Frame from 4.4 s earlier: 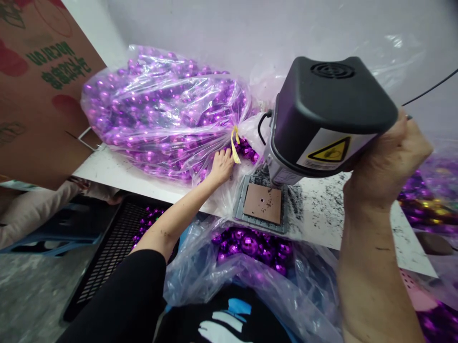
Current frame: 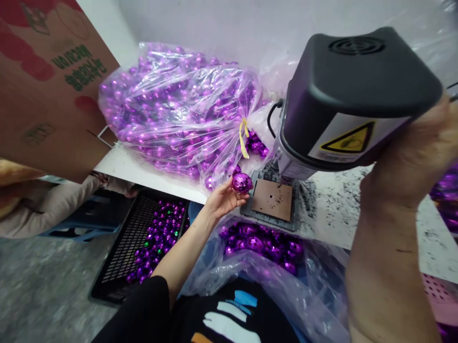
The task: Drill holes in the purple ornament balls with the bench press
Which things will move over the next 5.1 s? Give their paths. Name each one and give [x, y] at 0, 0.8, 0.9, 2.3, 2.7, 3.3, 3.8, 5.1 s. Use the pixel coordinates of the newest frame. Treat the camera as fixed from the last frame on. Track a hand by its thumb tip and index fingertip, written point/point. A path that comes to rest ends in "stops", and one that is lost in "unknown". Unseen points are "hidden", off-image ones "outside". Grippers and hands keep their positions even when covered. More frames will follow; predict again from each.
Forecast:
purple ornament ball: [242, 183] [238, 185] [237, 184] [254, 182] [257, 185] [258, 191] [271, 192] [275, 193]
left hand: [233, 177]/[246, 182] [232, 181]/[245, 175] [232, 181]/[245, 175] [252, 173]/[256, 177] [265, 193]/[259, 177] [263, 193]/[263, 185] [276, 199]/[272, 181] [284, 200]/[276, 185]

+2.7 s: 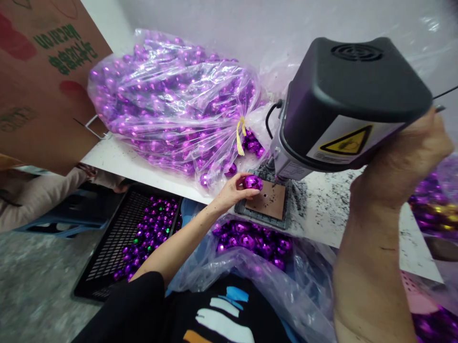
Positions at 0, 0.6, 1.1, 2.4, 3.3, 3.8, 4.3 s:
purple ornament ball: [253, 184] [253, 190] [265, 191] stops
drill press lever with red knob: hidden hidden hidden hidden [346, 200] [338, 202] [358, 197]
left hand: [260, 191]/[254, 176] [258, 191]/[258, 184] [270, 198]/[267, 180] [277, 199]/[270, 184] stops

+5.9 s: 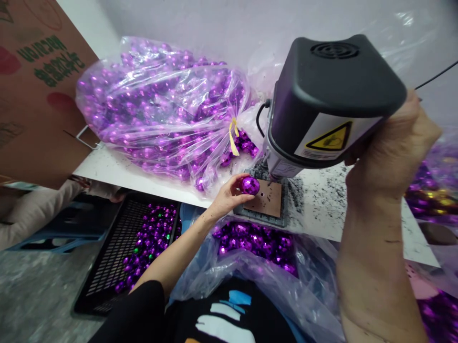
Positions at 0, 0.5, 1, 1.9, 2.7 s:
purple ornament ball: [250, 186] [249, 185] [249, 187] [268, 192] [267, 192]
left hand: [254, 197]/[250, 175] [246, 181]/[253, 181] [243, 178]/[255, 185] [277, 200]/[269, 183] [275, 195]/[268, 184]

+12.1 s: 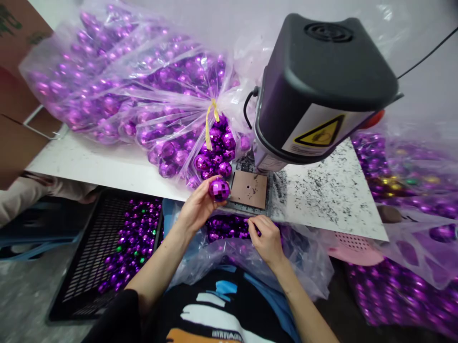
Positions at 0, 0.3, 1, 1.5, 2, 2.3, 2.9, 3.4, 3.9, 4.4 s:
purple ornament ball: [220, 191] [232, 196] [230, 205] [248, 186] [251, 186] stops
drill press lever with red knob: [371, 118] [371, 118] [371, 118] [371, 118] [371, 118] [371, 118] [384, 115] [380, 123] [319, 189] [312, 192]
left hand: [211, 180]/[219, 176] [231, 197]/[234, 184] [238, 203]/[235, 196] [255, 193]/[251, 175] [259, 190]/[255, 177] [260, 192]/[253, 176] stops
right hand: [244, 228]/[247, 216] [248, 223]/[249, 219] [238, 216]/[240, 198] [256, 218]/[252, 212] [277, 208]/[272, 203] [298, 182]/[292, 178] outside/[368, 90] [386, 88]/[357, 127] [327, 182]/[313, 172] [312, 192]/[306, 180]

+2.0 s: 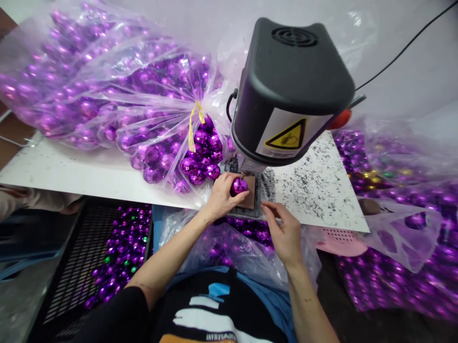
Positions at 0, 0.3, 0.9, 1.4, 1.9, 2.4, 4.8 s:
drill press lever with red knob: [339, 119] [339, 119] [348, 118] [347, 125] [299, 189] [294, 192] [339, 117]
left hand: [248, 191]/[242, 179] [248, 193]/[240, 177] [247, 191]/[240, 179] [246, 191]/[240, 179] [247, 191]/[240, 179] [247, 191]/[239, 178] [227, 184]/[231, 182]
right hand: [264, 209]/[260, 204] [281, 183]/[278, 178] [434, 77]/[335, 94] [348, 93]/[328, 130] [305, 183]/[292, 174] [293, 193]/[287, 181] unknown

